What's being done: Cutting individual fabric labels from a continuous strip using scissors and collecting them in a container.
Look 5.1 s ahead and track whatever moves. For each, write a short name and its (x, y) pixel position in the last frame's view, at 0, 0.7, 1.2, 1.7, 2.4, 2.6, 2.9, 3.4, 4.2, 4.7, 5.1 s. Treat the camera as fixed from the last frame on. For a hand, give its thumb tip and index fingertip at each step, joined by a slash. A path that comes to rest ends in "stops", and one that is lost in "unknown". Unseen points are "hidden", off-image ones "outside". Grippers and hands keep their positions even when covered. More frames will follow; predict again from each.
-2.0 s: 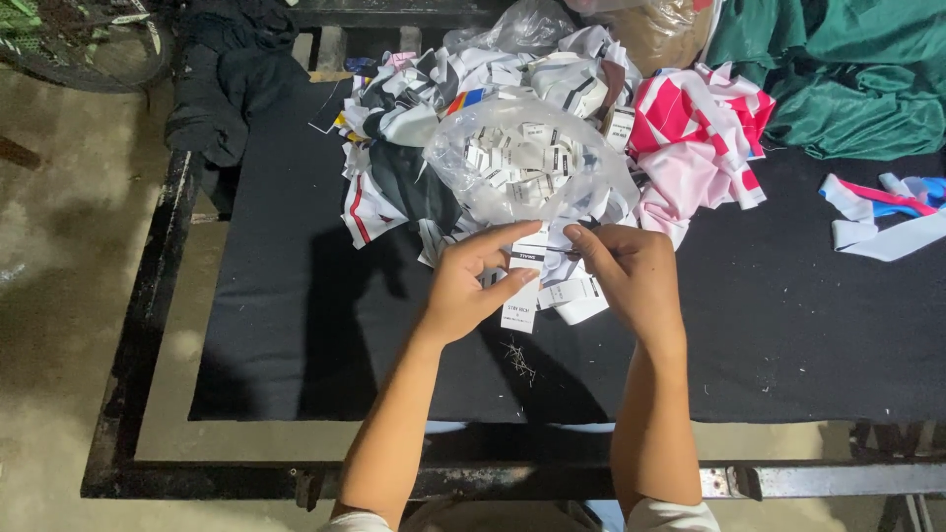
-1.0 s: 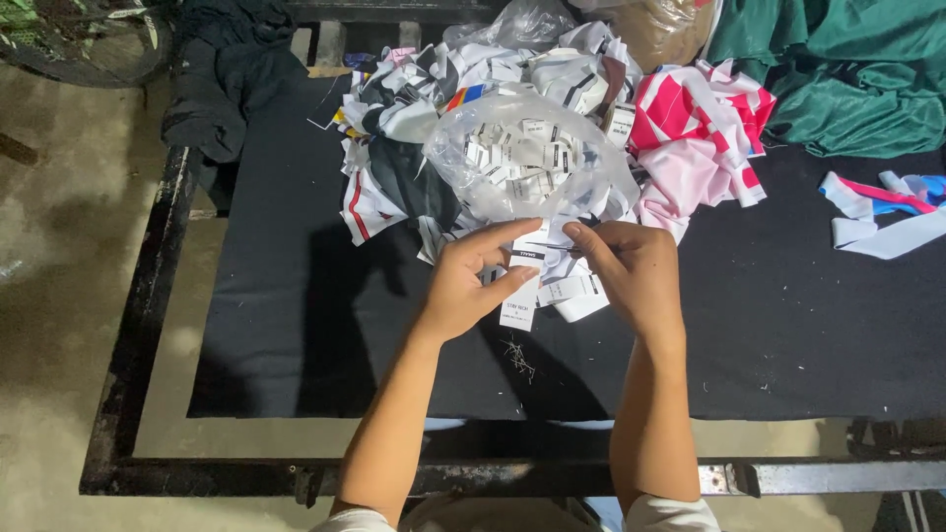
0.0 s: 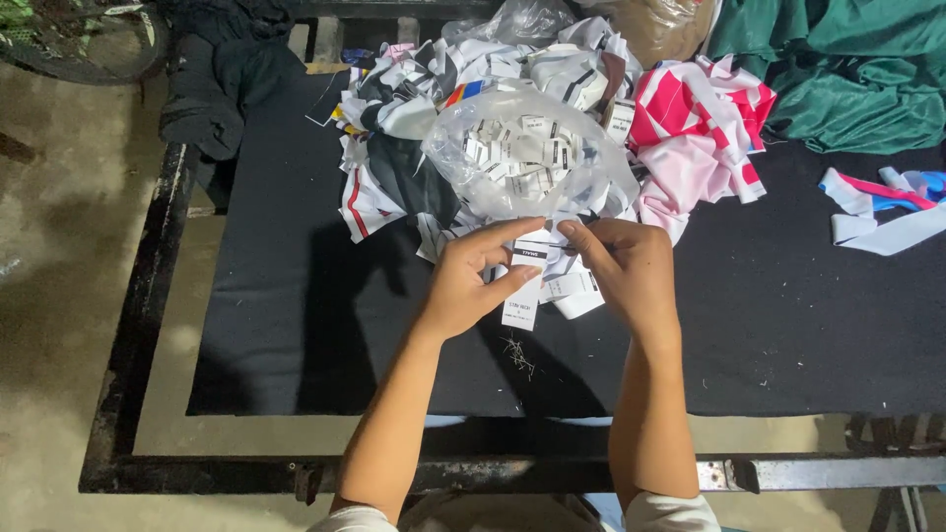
red and green thread snips: (568, 244) (567, 244) (568, 245) (592, 236) (643, 206) (644, 208) (575, 269) (580, 233) (571, 226) (582, 219) (591, 208)
white printed fabric label: (525, 276) (527, 279) (525, 280) (526, 270) (553, 233) (554, 233) (516, 258) (510, 221) (523, 237) (535, 229) (547, 227)
left hand: (536, 268)/(546, 221) (537, 269)/(548, 222) (537, 271)/(547, 224) (533, 265)/(533, 214) (532, 260)/(529, 259) (527, 256)/(528, 252) (501, 235)/(504, 215) (514, 242)/(511, 203) (529, 246)/(520, 211) (531, 250)/(520, 213) (547, 253)/(528, 244)
right hand: (563, 218)/(574, 238) (555, 219)/(568, 236) (560, 215)/(571, 236) (563, 257)/(566, 225) (588, 205)/(597, 234) (590, 208)/(600, 239) (528, 290)/(540, 292) (541, 239)/(548, 243) (534, 225)/(553, 219) (548, 226)/(559, 238) (558, 218)/(565, 235)

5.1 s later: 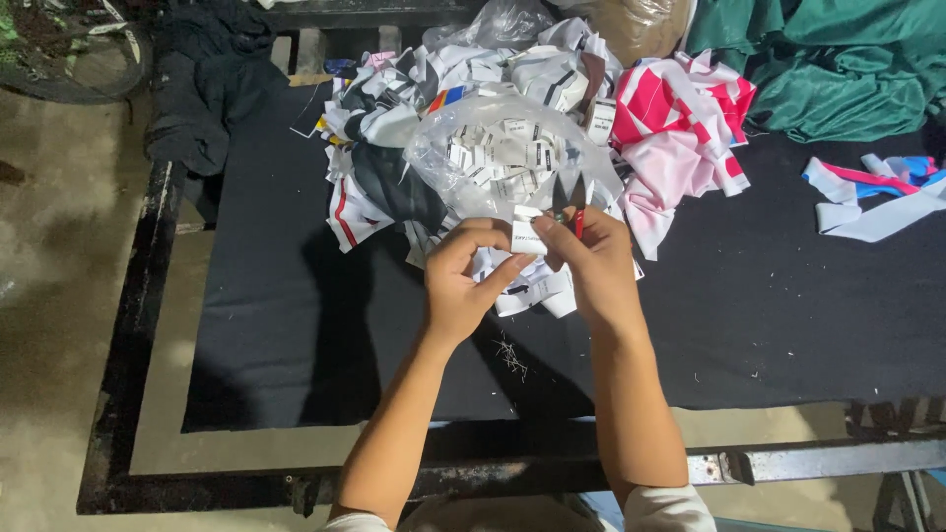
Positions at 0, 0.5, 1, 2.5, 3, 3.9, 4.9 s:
red and green thread snips: (571, 210) (568, 237) (595, 226) (605, 204) (526, 134) (656, 207) (692, 253)
white printed fabric label: (528, 231) (510, 227) (558, 207) (554, 195) hidden hidden hidden
long white label strip: (541, 293) (541, 293) (541, 293) (541, 293) (541, 293) (533, 273) hidden
clear plastic bag of labels: (508, 157) (508, 157) (506, 162) (501, 167) (487, 156) (502, 159) (502, 159)
left hand: (527, 257)/(508, 249) (512, 246)/(508, 237) (500, 232)/(501, 218) (459, 218)/(465, 213) (457, 217)/(462, 214) (542, 272)/(535, 251) (383, 227)/(384, 222)
right hand: (539, 221)/(547, 237) (509, 242)/(519, 220) (538, 216)/(552, 211) (570, 195)/(575, 201) (515, 151)/(520, 144) (607, 181)/(612, 177) (714, 215)/(678, 145)

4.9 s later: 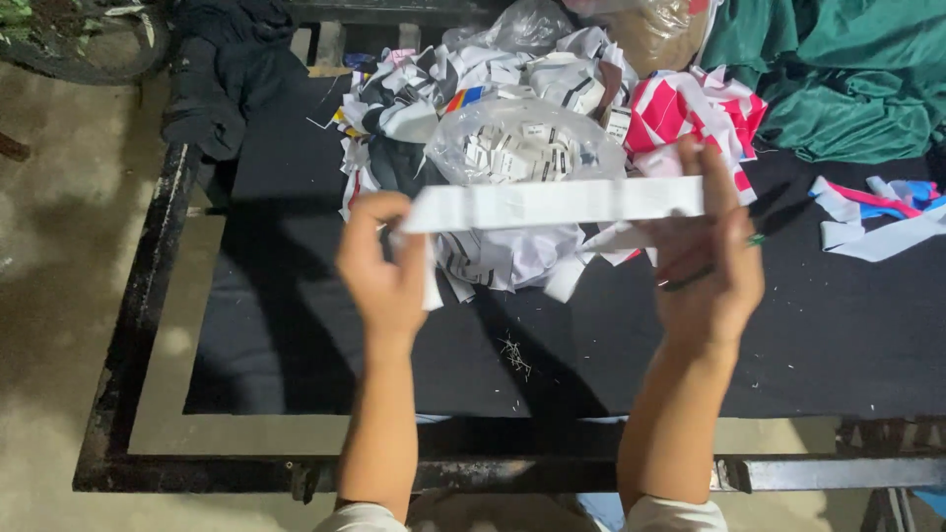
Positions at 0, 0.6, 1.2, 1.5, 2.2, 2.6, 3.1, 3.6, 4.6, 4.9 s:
red and green thread snips: (712, 260) (740, 235) (633, 243) (640, 243) (669, 251) (532, 310) (664, 245) (803, 244) (612, 248) (616, 231)
long white label strip: (554, 202) (599, 248) (603, 212) (588, 201) (557, 246) (615, 272) (574, 171) (595, 188) (557, 219) (543, 242)
left hand: (412, 218)/(411, 213) (436, 218)/(403, 175) (585, 357)/(562, 211) (579, 297)/(517, 163) (462, 213)/(437, 155) (484, 288)/(452, 167) (414, 225)/(417, 150) (390, 199)/(339, 158) (561, 286)/(571, 199) (557, 262)/(557, 195)
right hand: (738, 223)/(702, 154) (759, 191)/(732, 155) (637, 209)/(600, 184) (645, 207)/(598, 181) (652, 259)/(649, 232) (542, 305)/(520, 297) (674, 202)/(635, 145) (819, 208)/(790, 180) (553, 254)/(552, 211) (554, 242)/(554, 234)

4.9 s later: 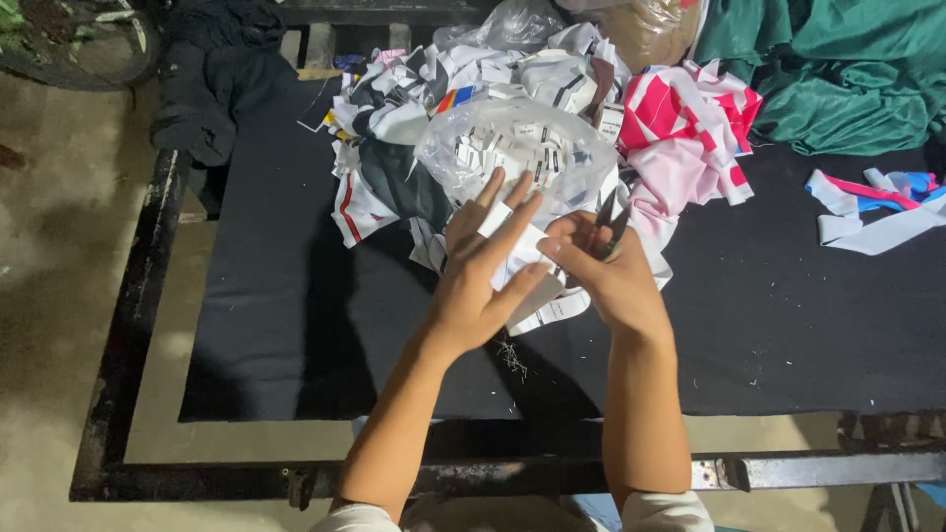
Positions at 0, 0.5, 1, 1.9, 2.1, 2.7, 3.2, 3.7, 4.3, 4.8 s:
red and green thread snips: (608, 231) (609, 250) (618, 251) (690, 231) (705, 229) (689, 228) (620, 258) (605, 262) (628, 234) (581, 210)
long white label strip: (520, 248) (533, 272) (553, 279) (554, 241) (558, 242) (547, 236) (554, 310) (512, 244) (531, 253) (498, 248)
left hand: (547, 263)/(545, 195) (533, 267)/(538, 227) (513, 247)/(507, 238) (482, 238)/(494, 218) (485, 236)/(496, 218) (491, 229)/(492, 201) (550, 297)/(560, 247) (506, 239)/(516, 215) (523, 262)/(544, 238) (497, 236)/(500, 199)
right hand: (545, 243)/(545, 234) (540, 259)/(540, 252) (549, 266)/(555, 257) (613, 226)/(625, 224) (620, 225)/(631, 214) (606, 232)/(620, 219) (562, 284)/(565, 264) (572, 262)/(559, 210) (581, 238)/(557, 205) (565, 237)/(570, 205)

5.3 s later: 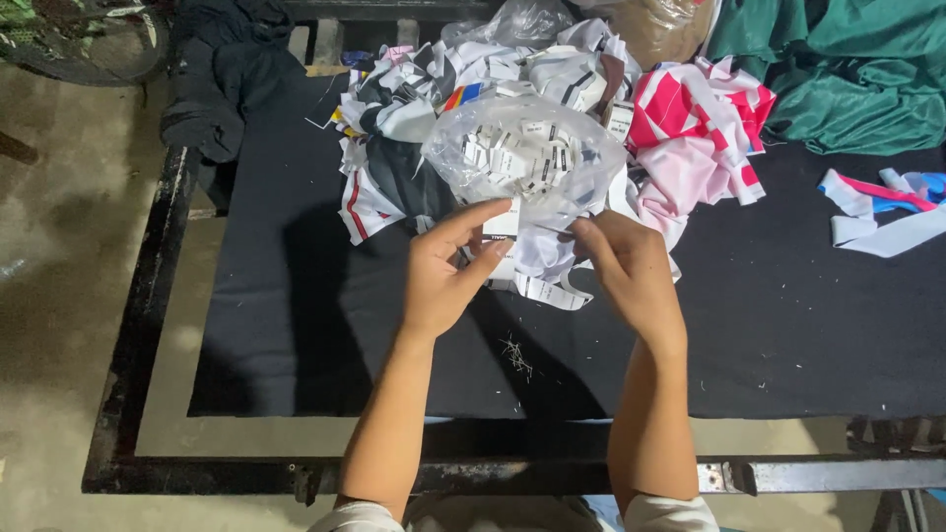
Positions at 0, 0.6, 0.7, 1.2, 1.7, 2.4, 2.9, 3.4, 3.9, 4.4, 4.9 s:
red and green thread snips: (572, 235) (565, 237) (563, 240) (563, 241) (554, 241) (547, 241) (557, 244) (547, 243) stops
left hand: (508, 240)/(507, 197) (513, 247)/(513, 204) (513, 249)/(512, 204) (518, 251)/(518, 204) (523, 254)/(525, 207) (524, 256)/(529, 209) stops
right hand: (579, 219)/(572, 248) (575, 222)/(576, 259) (571, 223)/(576, 260) (567, 223)/(575, 260) (561, 226)/(569, 258) (554, 232)/(558, 254) stops

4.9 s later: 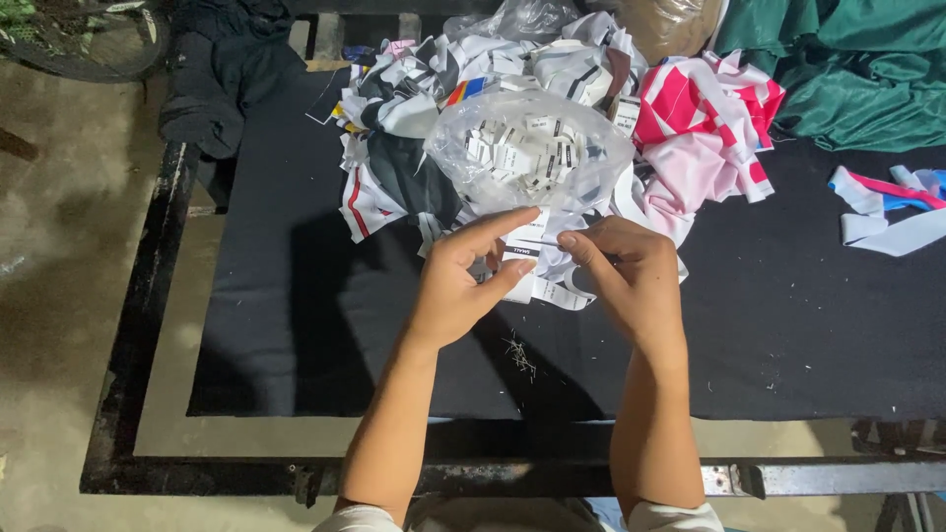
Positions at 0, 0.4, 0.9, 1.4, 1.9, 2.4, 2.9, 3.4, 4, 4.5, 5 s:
red and green thread snips: (554, 244) (553, 243) (546, 243) (548, 244) (552, 247) (542, 247) (542, 248) (590, 258) (658, 236) (861, 268) (845, 289)
long white label strip: (522, 256) (522, 254) (522, 254) (518, 256) (531, 233) (531, 234) (532, 233) (534, 230) (573, 233) (671, 257) (743, 271)
white printed fabric label: hidden hidden hidden hidden (519, 280) (520, 280) (522, 281) (522, 274) (500, 307) (438, 332) (477, 299)
left hand: (529, 263)/(538, 212) (528, 262)/(536, 211) (530, 264)/(538, 212) (526, 262)/(531, 209) (529, 270)/(533, 211) (533, 274)/(538, 213) (532, 274)/(536, 215) (528, 271)/(537, 210) (505, 296)/(526, 278) (445, 305)/(466, 316) (489, 302)/(497, 249)
right hand: (556, 231)/(565, 256) (556, 231)/(560, 249) (555, 232)/(557, 246) (554, 236)/(562, 253) (557, 235)/(561, 254) (544, 236)/(546, 248) (545, 234)/(544, 247) (551, 272)/(558, 197) (698, 222)/(630, 164) (934, 261)/(899, 188) (925, 258)/outside

